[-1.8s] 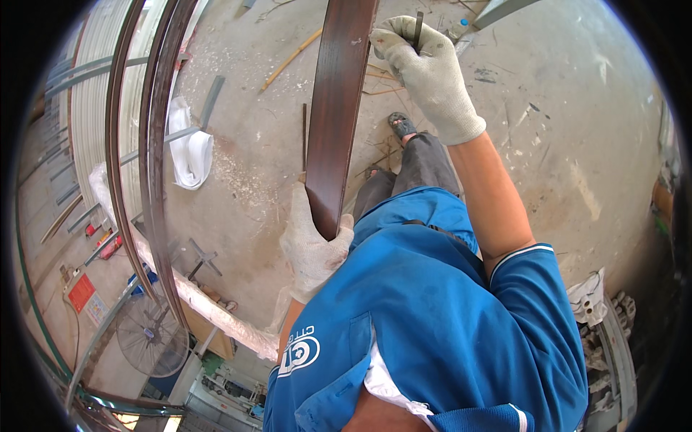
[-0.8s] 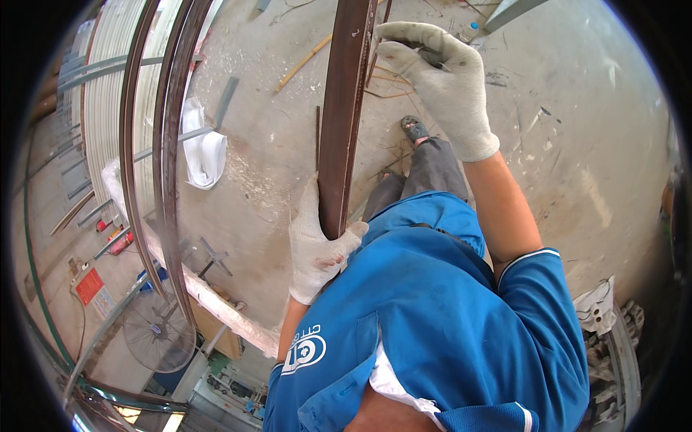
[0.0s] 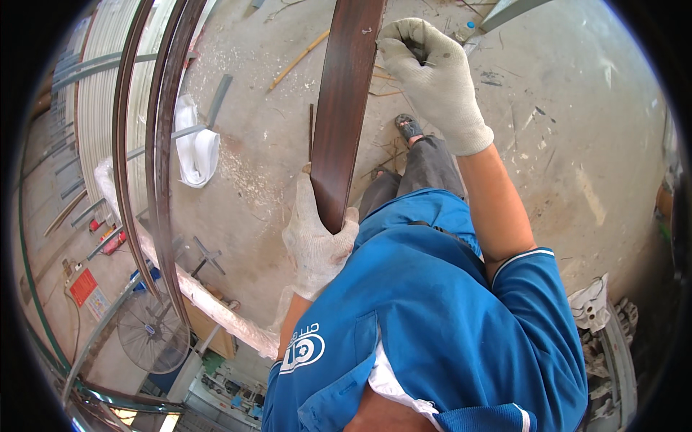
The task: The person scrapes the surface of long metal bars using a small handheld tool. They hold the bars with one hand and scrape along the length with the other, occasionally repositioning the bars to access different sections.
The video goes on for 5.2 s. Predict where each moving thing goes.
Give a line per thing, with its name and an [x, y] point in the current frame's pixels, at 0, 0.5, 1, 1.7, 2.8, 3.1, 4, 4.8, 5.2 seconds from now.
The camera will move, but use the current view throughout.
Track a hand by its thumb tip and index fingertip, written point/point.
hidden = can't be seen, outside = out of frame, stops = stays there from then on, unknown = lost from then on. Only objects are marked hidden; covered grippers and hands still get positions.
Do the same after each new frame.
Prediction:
long brown wood-grain metal bar: [342, 113] [339, 116] [326, 122] [339, 118] [340, 117] [334, 117] [338, 118] [346, 112] [345, 119]
small black scraper blade: [417, 49] [430, 68] [425, 68] [404, 57] [493, 27] [471, 46] [383, 78] [435, 72] [411, 79]
left hand: [349, 216]/[307, 173] [357, 218]/[314, 171] [349, 216]/[308, 168] [343, 205]/[307, 163] [354, 210]/[314, 168] [359, 225]/[317, 171] [371, 244]/[321, 182] [379, 244]/[328, 184] [376, 234]/[324, 178]
right hand: [383, 45]/[377, 40] [384, 86]/[375, 81] [371, 83]/[368, 73] [380, 63]/[381, 65] [474, 10]/[453, 15] [428, 39]/[417, 31] [385, 40]/[376, 26] [384, 75]/[384, 54] [381, 80]/[378, 68]

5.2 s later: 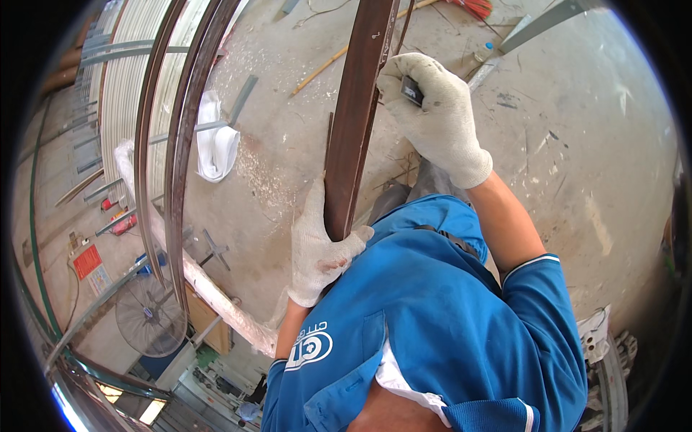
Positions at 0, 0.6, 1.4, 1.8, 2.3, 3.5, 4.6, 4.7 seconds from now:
small black scraper blade: [412, 91] [436, 99] [433, 104] [431, 95] [425, 98] [416, 90] [416, 100] [414, 100]
left hand: [372, 233]/[330, 177] [378, 236]/[337, 176] [376, 234]/[335, 175] [368, 220]/[324, 176] [368, 216]/[326, 170] [354, 207]/[317, 160] stops
right hand: [385, 90]/[383, 79] [387, 96]/[394, 72] [392, 103]/[391, 94] [394, 91]/[395, 88] [397, 96]/[396, 98] [382, 83]/[388, 85] [377, 92]/[376, 85] [377, 91]/[376, 87]

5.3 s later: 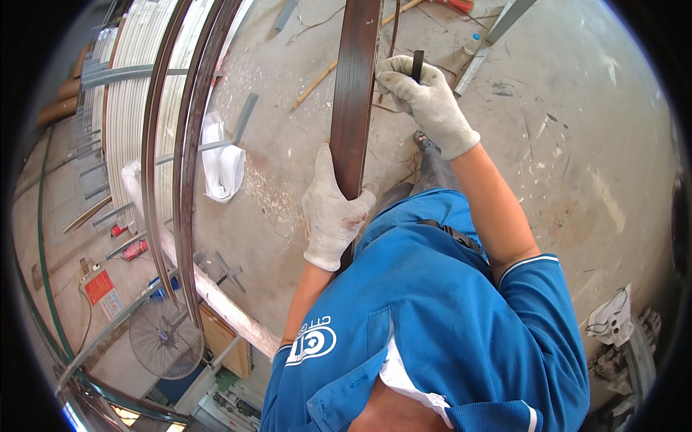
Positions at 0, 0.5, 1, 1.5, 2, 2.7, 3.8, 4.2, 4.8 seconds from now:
long brown wood-grain metal bar: [351, 108] [351, 111] [354, 111] [344, 118] [350, 125] [334, 142] [325, 102] [334, 155] [323, 229]
small black scraper blade: [417, 67] [414, 80] [416, 72] [424, 89] [388, 16] hidden outside [335, 13] [307, 128]
left hand: [373, 187]/[331, 150] [373, 187]/[332, 148] [375, 185]/[333, 147] [373, 194]/[333, 147] [376, 198]/[359, 148] [324, 157]/[334, 141] [302, 257]/[323, 272] [310, 253]/[334, 273] [306, 231]/[329, 252]
right hand: [383, 74]/[376, 74] [371, 73]/[377, 71] [378, 79]/[376, 85] [388, 84]/[391, 81] [400, 25]/[388, 16] [347, 226]/[318, 229] outside [363, 33]/[330, 13] [347, 157]/[302, 142]

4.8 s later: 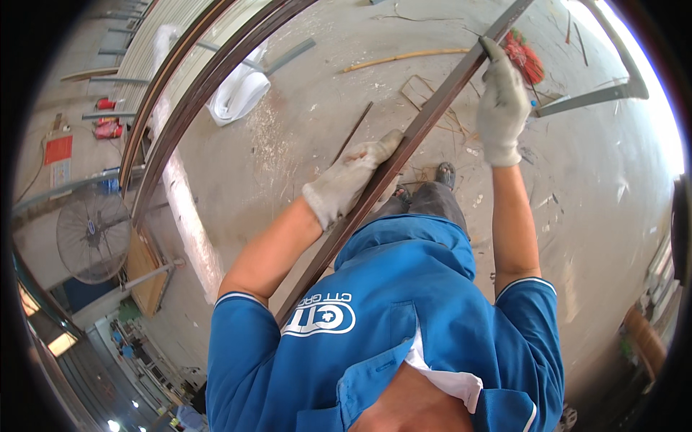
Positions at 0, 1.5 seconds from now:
long brown wood-grain metal bar: [413, 138] [306, 269]
left hand: [394, 130]/[399, 167] [281, 281]/[298, 297]
right hand: [487, 88]/[477, 51] [492, 51]/[490, 24]

